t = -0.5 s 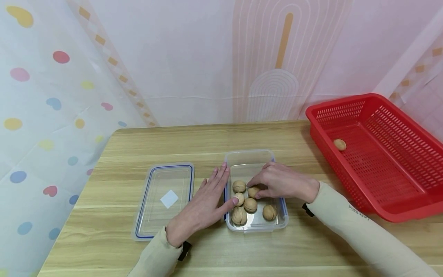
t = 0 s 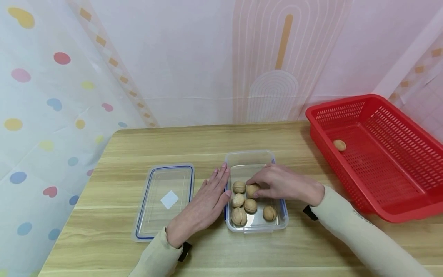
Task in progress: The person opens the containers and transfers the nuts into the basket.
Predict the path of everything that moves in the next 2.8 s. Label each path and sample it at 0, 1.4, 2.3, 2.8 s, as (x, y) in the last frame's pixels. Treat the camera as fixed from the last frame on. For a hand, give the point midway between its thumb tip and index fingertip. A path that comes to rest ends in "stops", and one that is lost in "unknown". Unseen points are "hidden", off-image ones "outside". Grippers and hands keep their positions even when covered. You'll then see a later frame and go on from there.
light brown walnut: (253, 191) (286, 184) (351, 162) (367, 142)
right hand: (240, 189) (274, 185) (338, 163) (357, 143)

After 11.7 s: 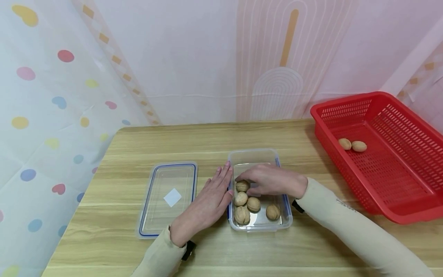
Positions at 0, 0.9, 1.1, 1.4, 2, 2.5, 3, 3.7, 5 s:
light brown walnut: (242, 186) (248, 185) (252, 186) (259, 186) (275, 181) (300, 173) (329, 169) (365, 152) (358, 145)
right hand: (231, 187) (237, 185) (241, 185) (247, 186) (265, 181) (291, 175) (319, 173) (355, 154) (345, 143)

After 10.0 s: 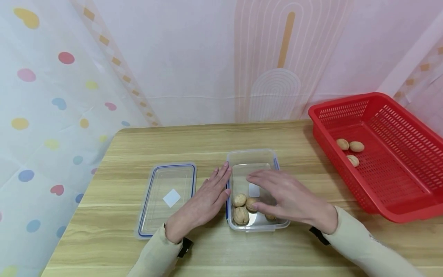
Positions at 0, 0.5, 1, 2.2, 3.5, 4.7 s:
pale walnut: (240, 200) (240, 200) (240, 199) (242, 199) (271, 191) (346, 165)
right hand: (239, 192) (226, 194) (223, 196) (228, 199) (258, 191) (335, 169)

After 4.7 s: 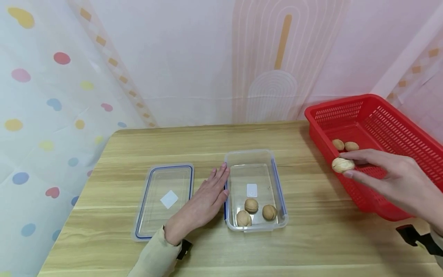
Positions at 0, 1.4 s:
pale walnut: (343, 165) (370, 143)
right hand: (332, 169) (355, 143)

